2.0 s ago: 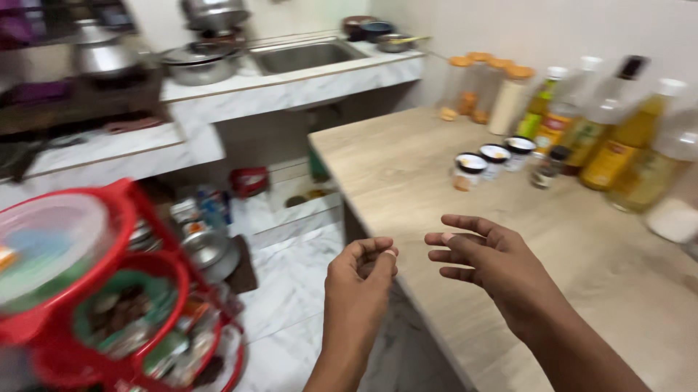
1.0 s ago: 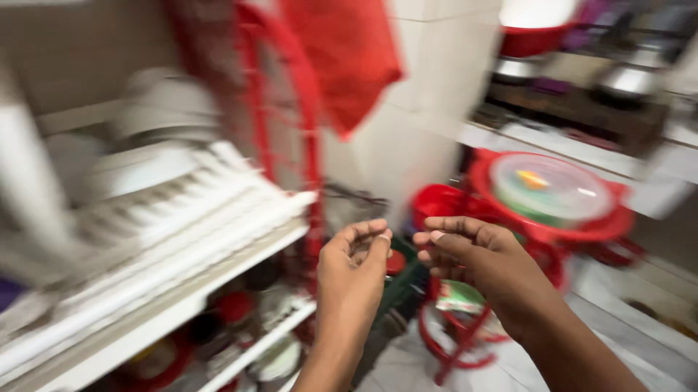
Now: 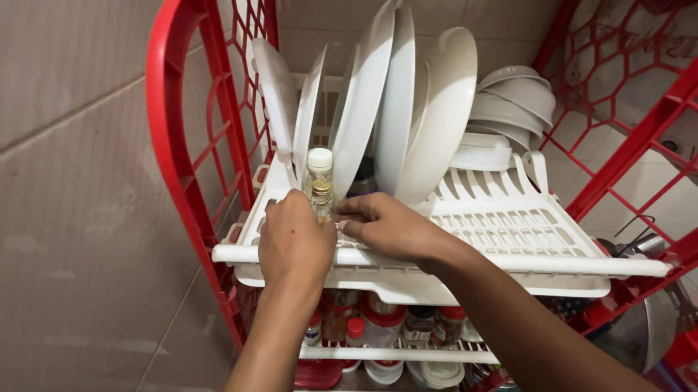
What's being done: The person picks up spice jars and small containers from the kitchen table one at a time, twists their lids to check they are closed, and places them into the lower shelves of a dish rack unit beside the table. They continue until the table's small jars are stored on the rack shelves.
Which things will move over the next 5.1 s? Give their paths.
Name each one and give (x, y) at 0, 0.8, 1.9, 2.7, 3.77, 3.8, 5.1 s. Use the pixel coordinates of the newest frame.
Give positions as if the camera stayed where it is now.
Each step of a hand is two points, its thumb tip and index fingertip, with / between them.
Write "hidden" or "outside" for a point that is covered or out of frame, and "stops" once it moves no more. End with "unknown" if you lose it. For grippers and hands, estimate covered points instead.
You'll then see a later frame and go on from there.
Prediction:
small clear bottle with gold cap: (321, 203) (480, 176) hidden hidden hidden hidden hidden
left hand: (327, 225)/(308, 216) (487, 196)/(451, 172) unknown
right hand: (341, 227)/(334, 212) (498, 187)/(488, 176) unknown

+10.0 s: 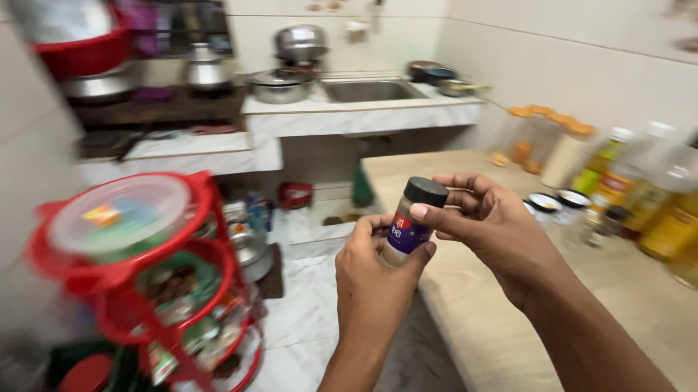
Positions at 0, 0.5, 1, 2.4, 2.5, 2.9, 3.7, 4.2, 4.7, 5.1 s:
purple-label spice jar with black lid: (411, 222) (575, 231) (693, 215) (675, 227) (675, 226) (673, 227) (625, 216) (625, 216) (625, 216) hidden
dark-label spice jar with black lid: (607, 224) (607, 224) (607, 224) (657, 239) (658, 238) (656, 239) (608, 219) (608, 219) (608, 219) hidden
left hand: (432, 244)/(393, 223) (594, 253)/(553, 230) (619, 230)/(613, 216) (664, 236)/(663, 220) (664, 236)/(667, 221) (663, 238)/(663, 219) (630, 197)/(624, 191) (567, 206)/(564, 200) (457, 213)/(450, 205) (269, 244)/(260, 225)
right hand: (425, 212)/(433, 184) (580, 223)/(596, 213) outside (675, 238)/(686, 222) (674, 237)/(685, 220) (674, 241)/(682, 220) (663, 218)/(671, 203) (604, 233)/(603, 210) (498, 236)/(491, 213) (327, 240)/(317, 214)

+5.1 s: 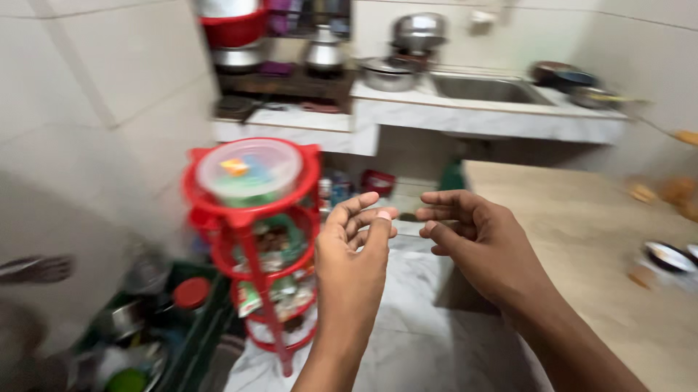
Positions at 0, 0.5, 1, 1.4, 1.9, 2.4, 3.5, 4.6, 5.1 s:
small white-capped bottle of yellow liquid: hidden hidden hidden hidden hidden hidden (430, 217) outside outside
left hand: (383, 219)/(375, 200) outside unknown
right hand: (434, 228)/(426, 202) (89, 268)/(89, 233) unknown

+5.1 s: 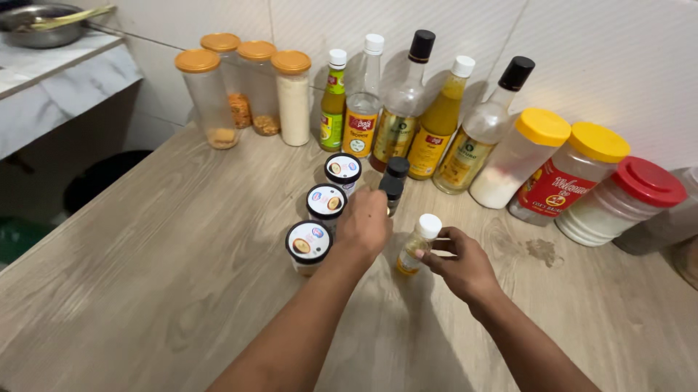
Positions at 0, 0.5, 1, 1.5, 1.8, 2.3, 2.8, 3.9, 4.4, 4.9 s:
small clear bottle with gold cap: (386, 215) (386, 239) (386, 238) (329, 249) stops
small white-capped bottle of yellow liquid: (418, 244) (397, 219) (393, 216) (361, 218) stops
left hand: (382, 217)/(381, 211) (392, 235)/(383, 230) (384, 244)/(373, 209) (393, 231)/(374, 193) (376, 238)/(349, 211) outside/(277, 359) unknown
right hand: (418, 252)/(430, 239) (395, 233)/(406, 217) (398, 242)/(407, 217) (413, 241)/(420, 216) (420, 216)/(442, 201) (367, 344)/(387, 284) unknown

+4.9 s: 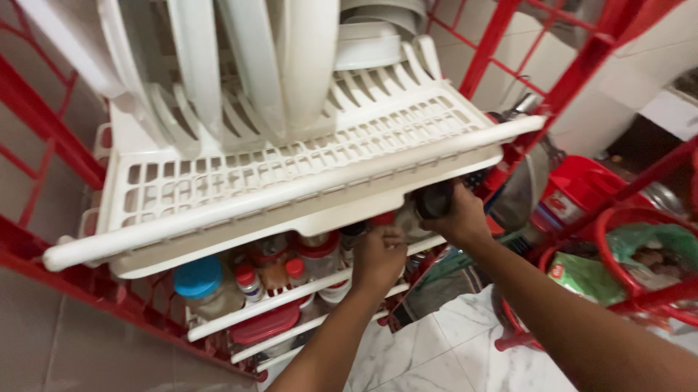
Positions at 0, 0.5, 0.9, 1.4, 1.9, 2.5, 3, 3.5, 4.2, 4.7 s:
glass jar of white powder with dark lid: (425, 209) (547, 243) outside outside hidden hidden hidden hidden hidden hidden
left hand: (402, 244)/(399, 233) (532, 279)/(497, 222) outside outside unknown
right hand: (421, 224)/(443, 175) (557, 263)/(579, 197) outside unknown

